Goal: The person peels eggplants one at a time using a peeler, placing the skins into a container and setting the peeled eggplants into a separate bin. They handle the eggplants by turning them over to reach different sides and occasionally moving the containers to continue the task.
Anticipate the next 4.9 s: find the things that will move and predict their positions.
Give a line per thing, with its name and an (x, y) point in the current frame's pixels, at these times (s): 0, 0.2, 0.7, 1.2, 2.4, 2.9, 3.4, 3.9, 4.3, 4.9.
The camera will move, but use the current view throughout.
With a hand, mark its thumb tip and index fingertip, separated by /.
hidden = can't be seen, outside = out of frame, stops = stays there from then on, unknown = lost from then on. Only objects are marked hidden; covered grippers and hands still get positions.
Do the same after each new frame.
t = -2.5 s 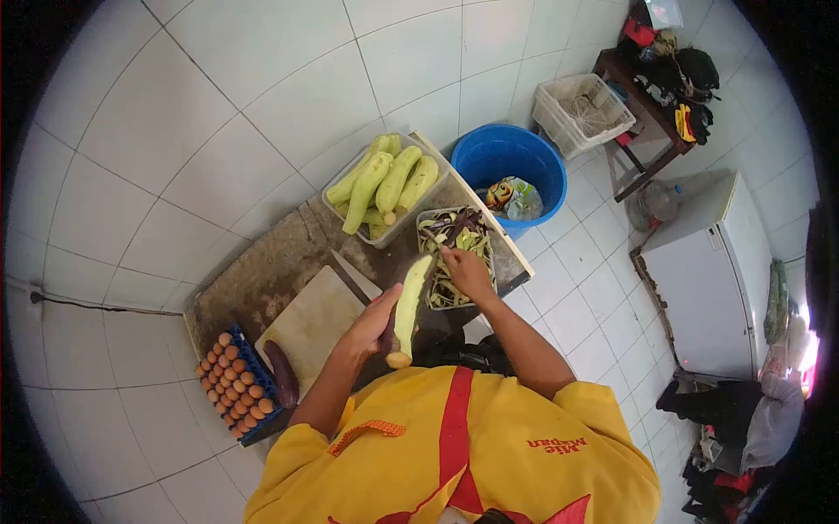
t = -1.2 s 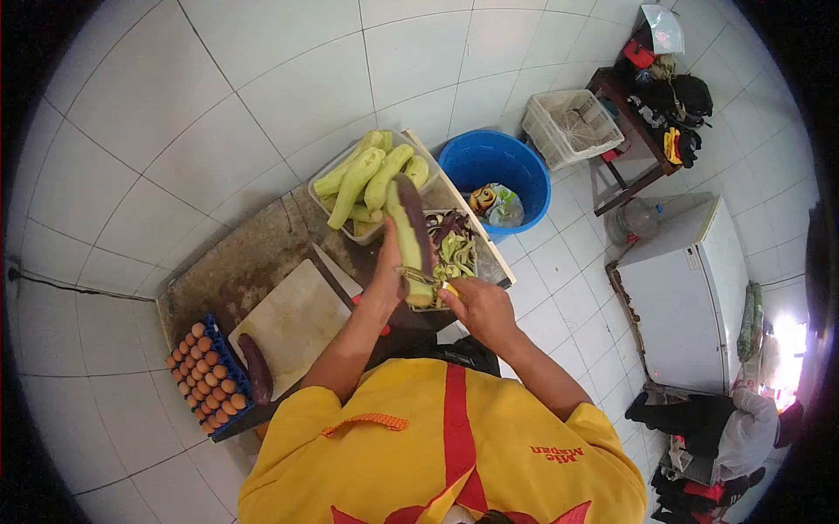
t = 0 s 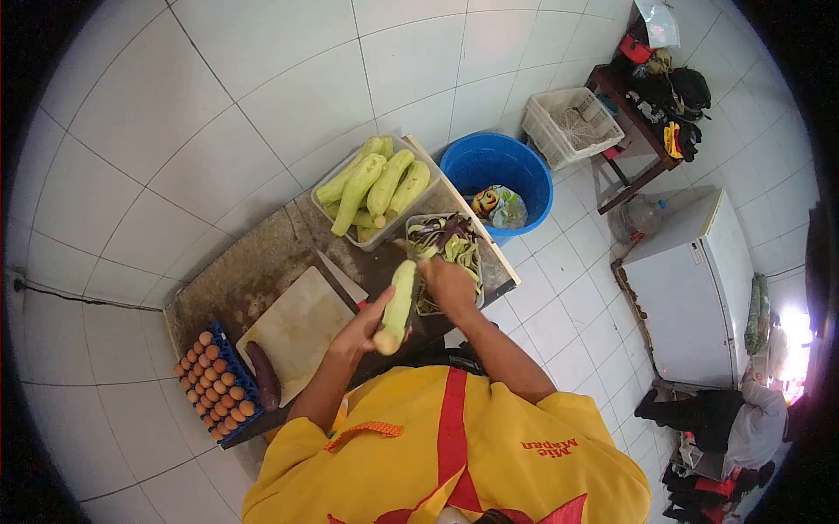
partly peeled eggplant: (399, 305) (402, 311) (408, 265) (424, 266) (415, 234) (409, 231) (410, 238) (405, 282) (409, 306) (391, 307)
yellow and white peeler: (423, 262) (443, 256) (468, 262) (464, 265) (460, 298) (457, 291) (442, 277) (429, 267) (430, 261) (416, 264)
left hand: (392, 288)/(409, 305) (392, 291)/(415, 307) (385, 241)/(423, 248) (410, 231)/(453, 234) (377, 214)/(426, 216) (369, 216)/(419, 215) (374, 221)/(422, 231) (399, 255)/(420, 273) (406, 277)/(422, 300) (394, 280)/(403, 307)
right hand: (420, 266)/(436, 273) (446, 254)/(440, 277) (478, 241)/(456, 277) (470, 250)/(452, 285) (457, 306)/(465, 293) (454, 302)/(466, 285) (439, 287)/(451, 275) (424, 276)/(436, 264) (428, 266)/(442, 265) (414, 266)/(429, 270)

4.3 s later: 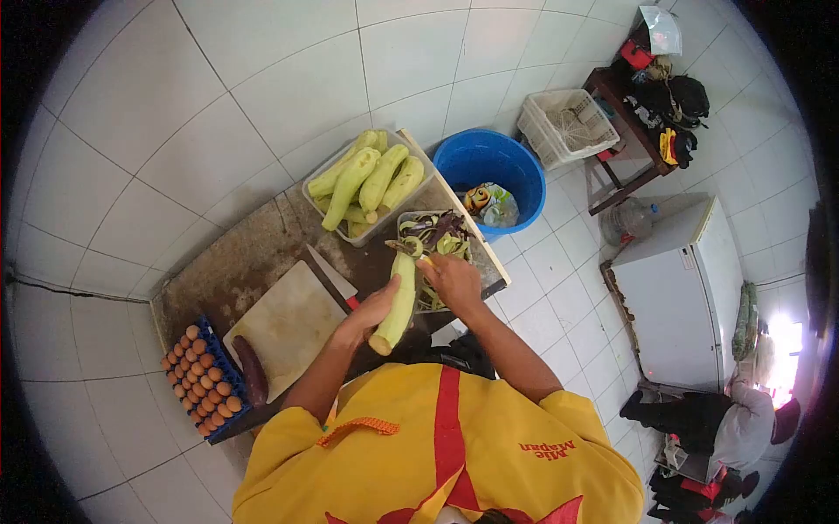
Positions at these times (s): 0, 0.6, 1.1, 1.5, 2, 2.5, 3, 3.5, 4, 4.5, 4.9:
partly peeled eggplant: (400, 304) (382, 305) (374, 291) (389, 250) (395, 231) (403, 231) (420, 268) (400, 284) (404, 303) (391, 297) (389, 250)
yellow and white peeler: (422, 259) (408, 262) (461, 262) (448, 290) (444, 301) (440, 283) (444, 268) (424, 270) (428, 263) (447, 260) (451, 279)
left hand: (397, 275)/(412, 298) (385, 278)/(393, 305) (364, 261)/(395, 279) (358, 222)/(404, 224) (356, 208)/(406, 210) (363, 215)/(415, 218) (402, 235)/(433, 257) (394, 257)/(416, 273) (418, 308)/(421, 293) (403, 308)/(407, 288) (367, 223)/(404, 233)
right hand: (420, 265)/(434, 264) (406, 264)/(421, 268) (468, 251)/(444, 283) (445, 301)/(455, 292) (441, 311)/(453, 299) (437, 297)/(450, 283) (445, 284)/(457, 272) (421, 279)/(435, 272) (424, 271)/(437, 266) (452, 248)/(440, 278) (449, 287)/(453, 284)

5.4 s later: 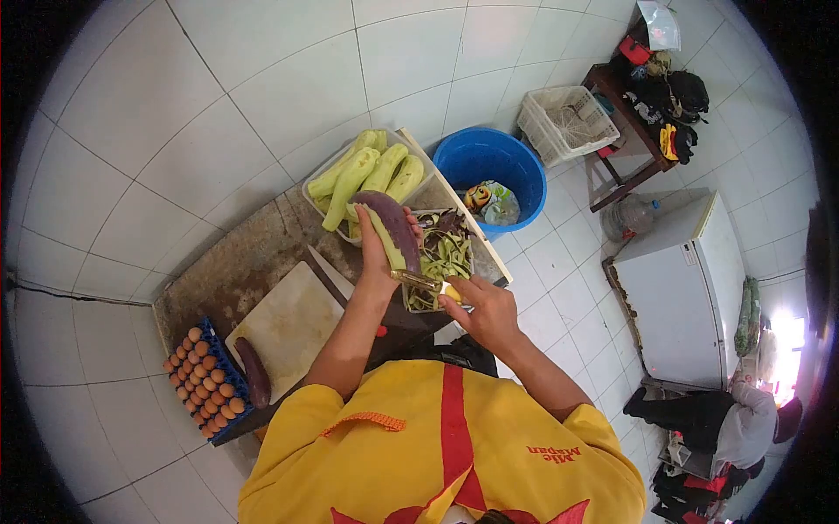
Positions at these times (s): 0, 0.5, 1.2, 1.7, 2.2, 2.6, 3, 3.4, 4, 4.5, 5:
partly peeled eggplant: (395, 234) (409, 240) (407, 265) (401, 285) (412, 312) (398, 303) (394, 259) (404, 250) (406, 280) (416, 310) (393, 278)
yellow and white peeler: (446, 290) (446, 272) (432, 272) (425, 272) (437, 257) (455, 263) (446, 280) (437, 292) (432, 267) (438, 253) (472, 267)
left hand: (356, 204)/(401, 206) (377, 215)/(426, 227) (388, 239)/(418, 254) (390, 260)/(413, 279) (416, 293)/(424, 301) (396, 280)/(412, 301) (369, 232)/(410, 247) (372, 222)/(416, 233) (394, 253)/(421, 270) (416, 287)/(427, 296) (388, 252)/(408, 263)
right hand: (444, 300)/(454, 282) (444, 283)/(454, 267) (429, 282)/(443, 272) (422, 282)/(433, 277) (434, 265)/(441, 263) (460, 252)/(446, 283) (443, 287)/(452, 279) (436, 301)/(446, 290) (429, 274)/(441, 271) (435, 257)/(447, 256) (481, 250)/(459, 284)

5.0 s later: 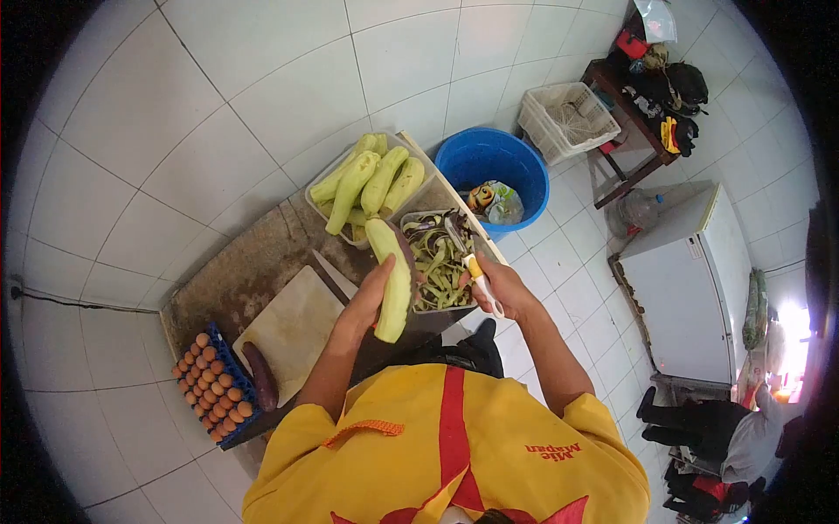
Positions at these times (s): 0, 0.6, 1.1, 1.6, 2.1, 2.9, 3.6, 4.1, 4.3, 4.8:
partly peeled eggplant: (396, 279) (404, 238) (415, 235) (419, 246) (420, 264) (411, 292) (408, 298) (409, 303) (418, 312) (395, 303)
yellow and white peeler: (473, 266) (459, 298) (465, 293) (450, 276) (447, 266) (436, 274) (433, 272) (432, 273) (435, 265) (462, 259)
left hand: (389, 253)/(410, 264) (372, 206)/(413, 211) (383, 202)/(425, 209) (384, 209)/(427, 226) (400, 229)/(433, 239) (402, 260)/(422, 269) (407, 269)/(419, 280) (431, 291)/(429, 280) (441, 319)/(440, 299) (413, 298)/(414, 285)
right hand: (482, 249)/(462, 284) (451, 307)/(462, 293) (458, 303)/(470, 289) (448, 290)/(460, 277) (441, 278)/(457, 271) (431, 277)/(446, 278) (428, 277)/(441, 279) (427, 278)/(440, 281) (434, 268)/(447, 276) (469, 246)/(456, 282)

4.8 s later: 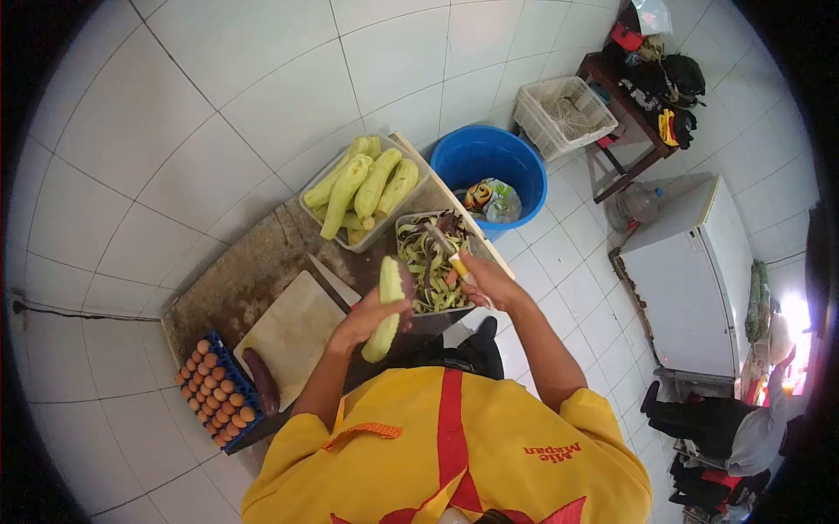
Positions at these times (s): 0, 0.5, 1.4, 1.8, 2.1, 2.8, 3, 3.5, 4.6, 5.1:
partly peeled eggplant: (391, 308) (389, 248) (409, 258) (410, 273) (406, 280) (395, 311) (402, 320) (380, 293) (412, 284) (386, 253)
yellow and white peeler: (456, 262) (453, 295) (435, 285) (430, 271) (426, 279) (422, 269) (428, 264) (453, 269) (440, 259) (455, 298)
left hand: (408, 302)/(409, 289) (353, 214)/(394, 214) (374, 214)/(415, 228) (380, 232)/(414, 234) (386, 247)/(410, 248) (402, 279)/(391, 277) (407, 295)/(395, 287) (362, 260)/(392, 270) (395, 245)/(422, 256) (363, 220)/(400, 220)
right hand: (462, 249)/(451, 285) (448, 305)/(457, 295) (430, 298)/(447, 285) (425, 286)/(445, 278) (419, 289)/(440, 285) (419, 275)/(434, 279) (422, 265)/(436, 276) (458, 252)/(447, 295) (439, 266)/(449, 268) (451, 303)/(460, 301)

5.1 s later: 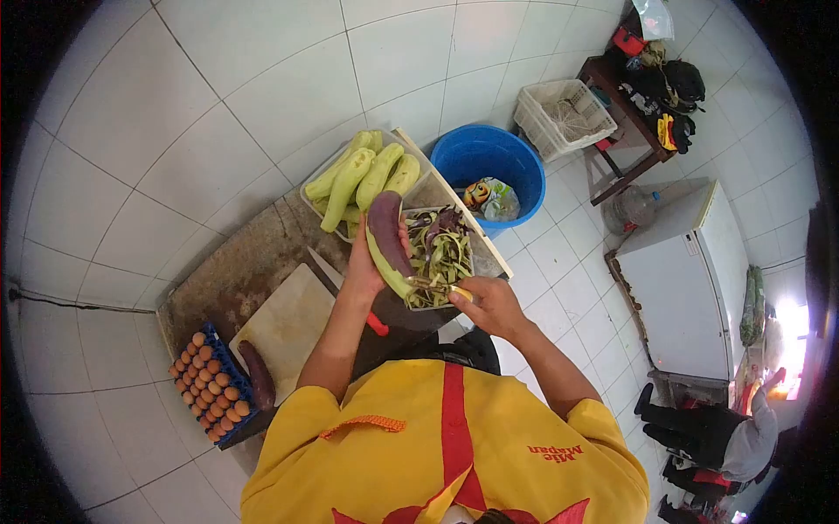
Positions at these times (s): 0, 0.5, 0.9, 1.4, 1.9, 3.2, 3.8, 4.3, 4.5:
partly peeled eggplant: (388, 245) (400, 242) (410, 254) (412, 273) (401, 290) (395, 273) (415, 291) (403, 293) (389, 274)
yellow and white peeler: (456, 291) (452, 292) (439, 279) (430, 256) (428, 251) (457, 267) (440, 253) (444, 252) (449, 268)
left hand: (365, 212)/(402, 213) (382, 204)/(422, 212) (388, 214)/(424, 225) (399, 237)/(422, 239) (398, 259)/(404, 261) (372, 242)/(404, 248) (402, 257)/(418, 264) (396, 269)/(413, 280) (372, 244)/(400, 252)
right hand: (452, 296)/(461, 294) (446, 303)/(460, 293) (433, 289)/(451, 282) (426, 261)/(445, 263) (424, 252)/(437, 263) (460, 272)/(468, 285) (436, 257)/(450, 263) (443, 253)/(447, 284) (454, 253)/(442, 291)

